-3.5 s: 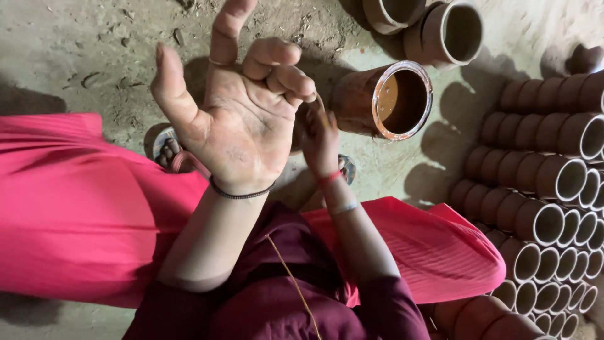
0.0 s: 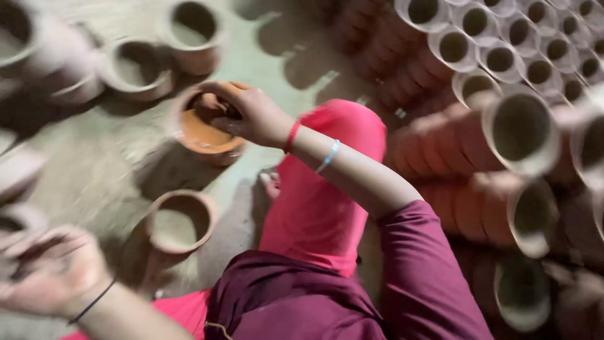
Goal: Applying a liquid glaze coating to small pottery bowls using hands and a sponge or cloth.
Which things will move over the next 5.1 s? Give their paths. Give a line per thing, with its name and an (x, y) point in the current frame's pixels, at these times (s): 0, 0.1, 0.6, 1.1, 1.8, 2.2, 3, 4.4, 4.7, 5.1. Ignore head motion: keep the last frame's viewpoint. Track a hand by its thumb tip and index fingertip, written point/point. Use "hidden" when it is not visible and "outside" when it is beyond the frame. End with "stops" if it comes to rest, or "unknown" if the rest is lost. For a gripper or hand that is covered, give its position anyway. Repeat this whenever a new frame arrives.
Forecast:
glaze-soaked brown cloth: (213, 107) (192, 116) (185, 150) (175, 135) (186, 138) (197, 138) (176, 131) (83, 251) (82, 285) (106, 278)
shallow clay bowl: (15, 176) (15, 176) (15, 176) (40, 179) (48, 171) (39, 149) (90, 236) (154, 217) (151, 217) (136, 223)
left hand: outside/(3, 253) outside (47, 219)/(60, 208) (11, 187)/outside (33, 186)/(3, 183) outside outside (41, 308)/(70, 267) (36, 314)/(65, 264) (24, 328)/(61, 263)
right hand: (214, 125)/(203, 83) (193, 126)/(181, 101) (187, 143)/(185, 136) (176, 146)/(172, 134) (185, 142)/(184, 134) (199, 138)/(186, 133) (169, 131)/(169, 130) (105, 236)/(54, 254) (94, 277)/(50, 295) (132, 269)/(88, 284)

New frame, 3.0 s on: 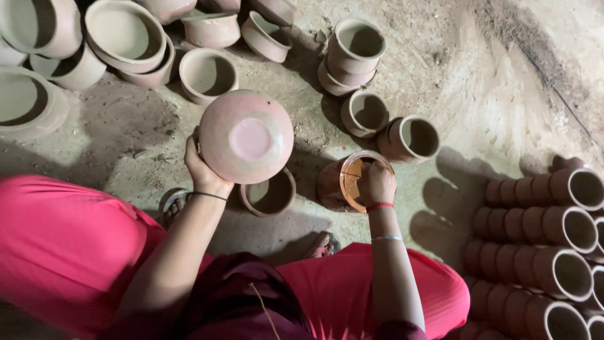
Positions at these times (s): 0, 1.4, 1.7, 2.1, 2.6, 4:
glaze-soaked brown cloth: (366, 176) (295, 172) (273, 184) (275, 193) (327, 174) (327, 168)
shallow clay bowl: (246, 136) (277, 176) (278, 175) (268, 165) (284, 182) (279, 163)
left hand: (190, 134)/(209, 120) (223, 148)/(251, 150) (223, 149)/(255, 148) (209, 145)/(252, 143) (256, 160)/(261, 172) (232, 148)/(254, 140)
right hand: (365, 171)/(363, 170) (306, 179)/(293, 157) (276, 186)/(267, 168) (283, 207)/(272, 185) (330, 179)/(328, 157) (339, 163)/(335, 148)

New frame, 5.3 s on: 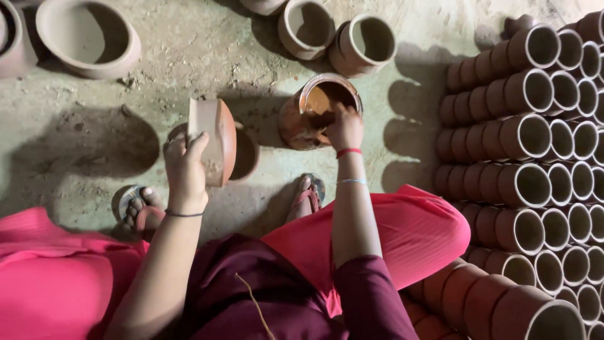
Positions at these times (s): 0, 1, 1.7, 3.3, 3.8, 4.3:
glaze-soaked brown cloth: (325, 118) (346, 107) (251, 120) (255, 170) (255, 163) (252, 157)
shallow clay bowl: (212, 142) (228, 154) (221, 130) (220, 129) (224, 121) (216, 114)
left hand: (201, 135)/(204, 126) (214, 130)/(225, 124) (193, 128)/(213, 109) (147, 126)/(201, 93) (210, 129)/(232, 108) (155, 115)/(187, 84)
right hand: (337, 123)/(332, 109) (351, 104)/(348, 102) (252, 136)/(233, 114) (260, 167)/(250, 156) (262, 163)/(251, 152) (258, 154)/(245, 143)

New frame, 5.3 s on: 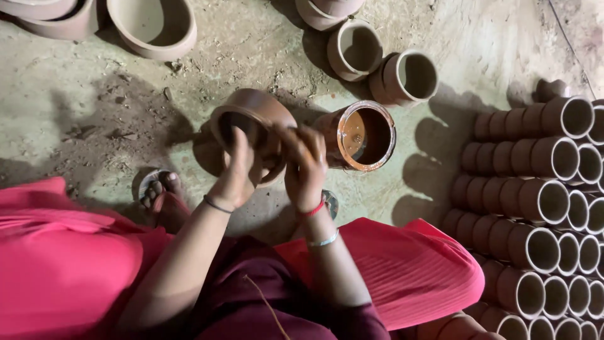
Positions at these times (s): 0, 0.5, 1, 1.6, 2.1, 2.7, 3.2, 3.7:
glaze-soaked brown cloth: (278, 144) (292, 168) (296, 177) (227, 140) (276, 138) (268, 175) (282, 166) (297, 156)
shallow clay bowl: (253, 134) (252, 144) (256, 154) (253, 149) stops
left hand: (232, 130)/(266, 121) (209, 124)/(251, 113) (241, 121)/(259, 124) (120, 71)/(140, 40) (122, 60)/(147, 36) (124, 57)/(148, 36) (131, 59)/(158, 38) (126, 55)/(154, 49)
right hand: (292, 151)/(284, 131) (289, 169)/(288, 155) (296, 171)/(299, 158) (226, 152)/(221, 137) (273, 146)/(265, 136) (273, 185)/(256, 166) (233, 135)/(240, 124) (296, 171)/(289, 167)

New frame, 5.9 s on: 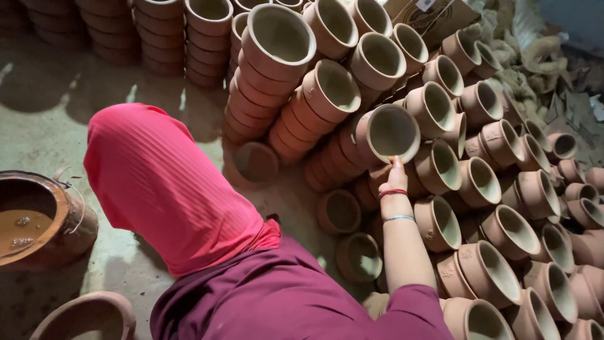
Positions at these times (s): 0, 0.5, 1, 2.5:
glaze-soaked brown cloth: hidden (376, 171) (70, 133) outside
shallow clay bowl: (389, 135) (390, 133) (352, 159) hidden
right hand: (398, 155)/(390, 156) (398, 148)/(385, 161) (91, 151)/(76, 69) outside

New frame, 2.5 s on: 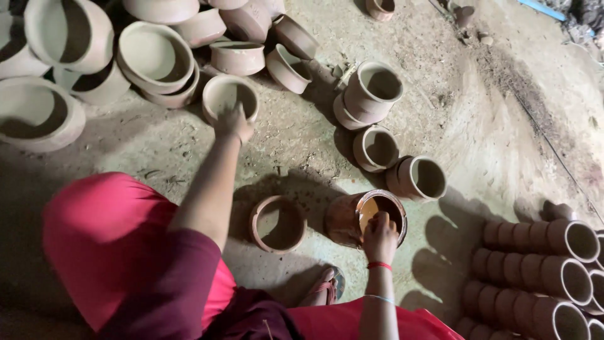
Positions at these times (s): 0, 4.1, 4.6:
shallow clay bowl: hidden outside (363, 57)
left hand: (251, 121)/(238, 100) (296, 13)/outside (346, 89)/(345, 86)

